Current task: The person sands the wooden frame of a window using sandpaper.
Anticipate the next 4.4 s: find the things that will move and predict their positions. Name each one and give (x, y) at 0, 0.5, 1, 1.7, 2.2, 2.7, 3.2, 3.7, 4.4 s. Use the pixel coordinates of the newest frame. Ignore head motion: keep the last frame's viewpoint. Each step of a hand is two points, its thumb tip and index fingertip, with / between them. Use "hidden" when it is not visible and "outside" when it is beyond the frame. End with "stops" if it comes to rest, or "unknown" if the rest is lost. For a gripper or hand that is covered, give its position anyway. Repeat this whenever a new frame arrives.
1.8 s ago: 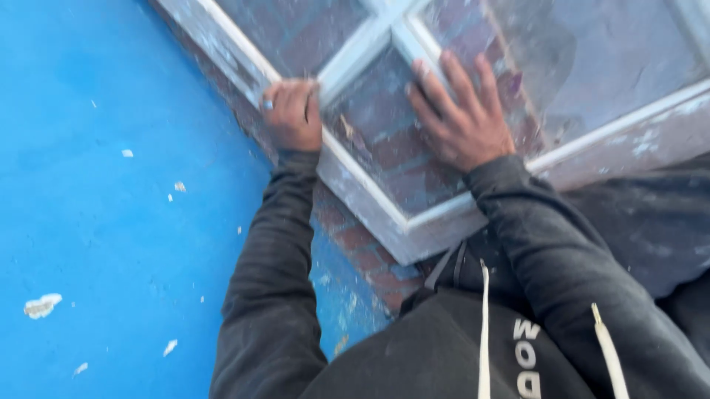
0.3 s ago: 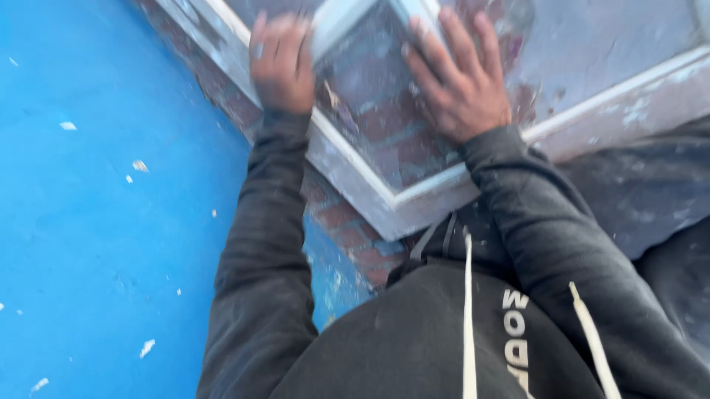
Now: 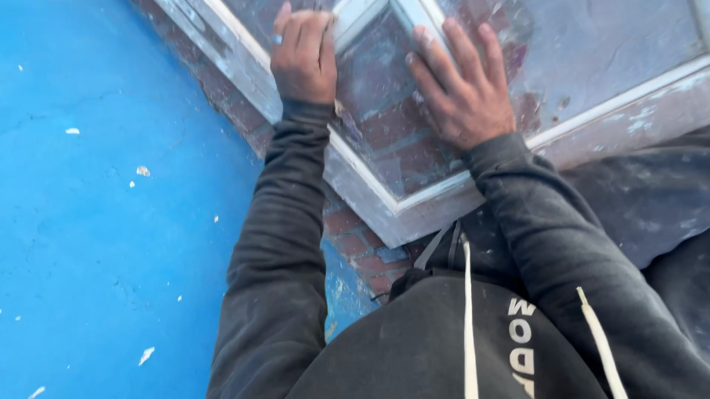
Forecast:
small folded piece of sandpaper: (331, 22) (316, 16) (311, 36) (332, 8) (315, 22) (328, 12) outside outside outside
left hand: (323, 34)/(322, 24) (320, 43)/(321, 33) (320, 43)/(320, 36) (339, 29)/(339, 20) (328, 31)/(325, 26) (335, 30)/(333, 23) outside outside outside

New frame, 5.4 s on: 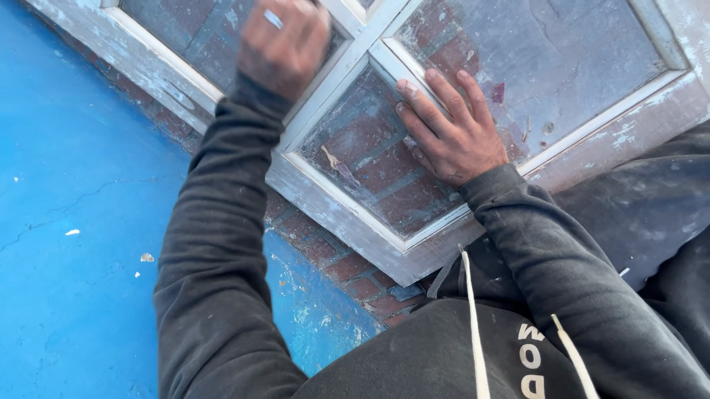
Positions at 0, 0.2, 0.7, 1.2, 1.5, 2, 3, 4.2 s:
left hand: (313, 32)/(318, 16) (310, 34)/(319, 22) (304, 24)/(310, 15) (313, 26)/(316, 18) (312, 34)/(319, 23) (315, 30)/(321, 21) (337, 30)/(336, 24) (302, 15)/(309, 2)

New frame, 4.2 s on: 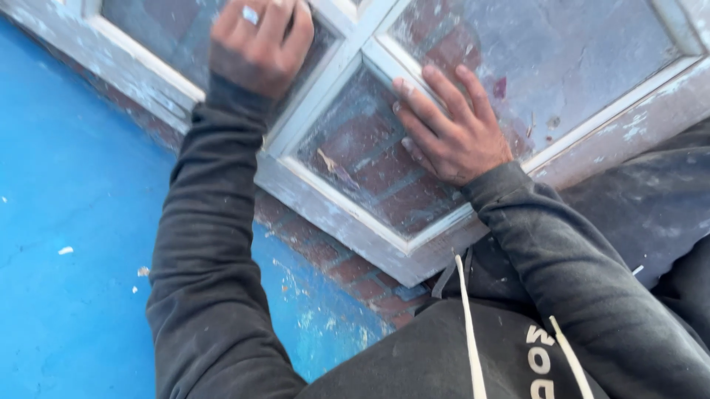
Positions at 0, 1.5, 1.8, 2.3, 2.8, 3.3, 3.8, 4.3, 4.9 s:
small folded piece of sandpaper: hidden hidden (356, 57) (514, 163) outside outside outside outside outside
left hand: (284, 24)/(291, 10) (307, 47)/(310, 41) (343, 59)/(340, 56) (522, 172)/(527, 161) outside outside outside outside outside
right hand: (410, 140)/(402, 106) (409, 128)/(401, 93) (408, 135)/(401, 101) (558, 150)/(564, 116) outside (693, 197)/(700, 173) outside (707, 196)/outside outside

